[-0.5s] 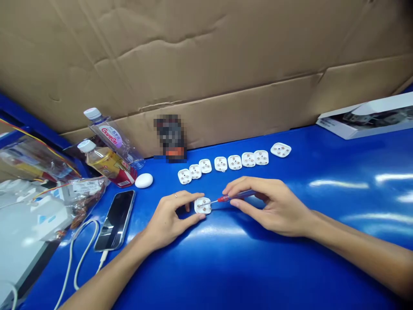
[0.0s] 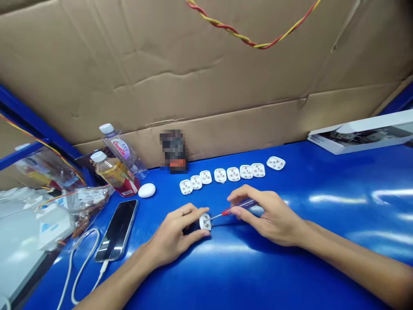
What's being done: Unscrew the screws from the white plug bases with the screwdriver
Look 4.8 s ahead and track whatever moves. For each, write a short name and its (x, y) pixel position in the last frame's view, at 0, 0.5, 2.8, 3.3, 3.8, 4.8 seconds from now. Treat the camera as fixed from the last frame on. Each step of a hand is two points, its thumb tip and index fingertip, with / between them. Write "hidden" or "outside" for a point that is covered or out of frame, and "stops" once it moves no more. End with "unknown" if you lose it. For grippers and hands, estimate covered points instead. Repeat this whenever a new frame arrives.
white plug base: (205, 222) (204, 220) (207, 225) (209, 228) (208, 227) (216, 209)
screwdriver with clear and red handle: (232, 211) (232, 210) hidden hidden hidden (235, 190)
left hand: (209, 231)/(212, 210) (207, 230)/(209, 210) (214, 238)/(213, 216) (215, 244)/(215, 220) (210, 238)/(214, 216) (220, 210)/(218, 203)
right hand: (230, 208)/(228, 205) (227, 200)/(240, 219) unknown

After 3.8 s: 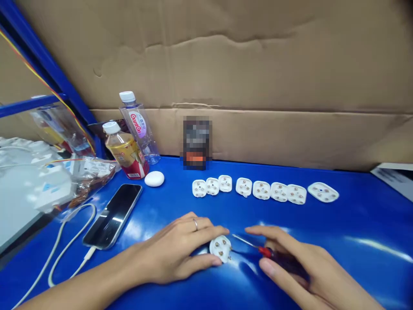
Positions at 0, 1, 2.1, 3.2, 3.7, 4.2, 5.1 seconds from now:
white plug base: (221, 249) (238, 233) hidden (247, 258) (246, 258) (235, 226) (235, 222)
screwdriver with clear and red handle: hidden (276, 229) (279, 215) hidden hidden (289, 236) (285, 231)
left hand: (221, 265)/(230, 235) (246, 237)/(241, 222) unknown

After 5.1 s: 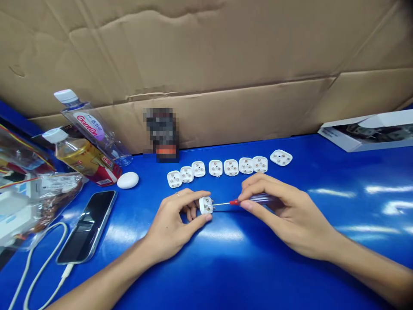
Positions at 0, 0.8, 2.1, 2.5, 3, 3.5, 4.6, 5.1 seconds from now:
white plug base: (206, 205) (207, 209) (208, 210) (207, 211) (208, 211) (207, 208) (206, 214) (205, 215)
screwdriver with clear and red handle: (241, 201) (242, 203) (243, 200) (244, 202) (242, 199) (242, 183) hidden hidden
left hand: (210, 214)/(213, 196) (211, 217)/(216, 197) (214, 218)/(216, 200) (214, 219)/(218, 201) (214, 219)/(218, 202) (211, 215)/(213, 201) (212, 228)/(211, 202) (211, 231)/(209, 201)
right hand: (242, 200)/(239, 204) (237, 202)/(235, 204) (240, 203)/(237, 196) (239, 200)/(236, 197) (242, 203)/(244, 203) (244, 188)/(242, 188) unknown

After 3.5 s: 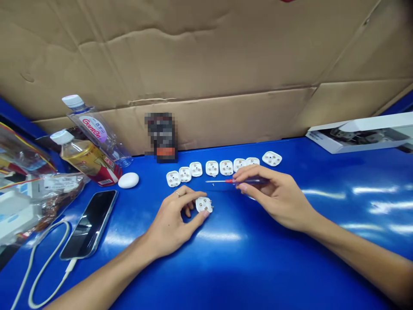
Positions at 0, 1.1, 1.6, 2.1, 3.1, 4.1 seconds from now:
screwdriver with clear and red handle: (235, 181) hidden hidden (256, 165) (232, 195) (230, 193)
left hand: (208, 211)/(210, 198) (208, 223)/(208, 199) (208, 226)/(206, 198) (208, 223)/(204, 206) (205, 213)/(206, 196) (204, 213)/(206, 206)

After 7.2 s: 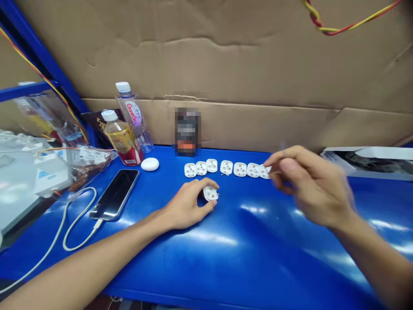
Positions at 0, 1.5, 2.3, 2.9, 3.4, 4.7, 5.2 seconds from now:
white plug base: (210, 193) (217, 202) (218, 201) (220, 207) (221, 207) (216, 196) (207, 177)
left hand: (216, 201)/(220, 191) (223, 211)/(227, 195) (224, 211)/(227, 195) (226, 218)/(229, 206) (226, 218)/(229, 206) (223, 205)/(224, 189) (220, 180)/(214, 174)

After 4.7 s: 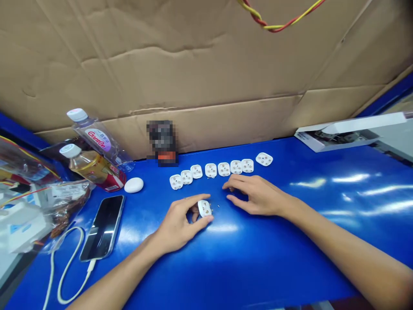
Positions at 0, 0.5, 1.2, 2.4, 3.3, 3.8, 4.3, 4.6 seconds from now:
white plug base: (205, 208) (191, 193) (194, 196) (186, 192) (188, 192) (188, 192) (189, 196) (184, 189)
left hand: (212, 217)/(211, 198) (203, 196)/(198, 186) (205, 202)/(203, 190) (197, 193)/(195, 192) (199, 194)/(196, 189) (200, 195)/(196, 187) (197, 197)/(196, 191) (194, 188)/(192, 185)
right hand: (227, 197)/(221, 192) (214, 201)/(212, 202) (213, 191)/(206, 189) (218, 194)/(211, 188) (219, 196)/(203, 198) (221, 204)/(209, 202) (225, 197)/(208, 194) (223, 201)/(215, 202)

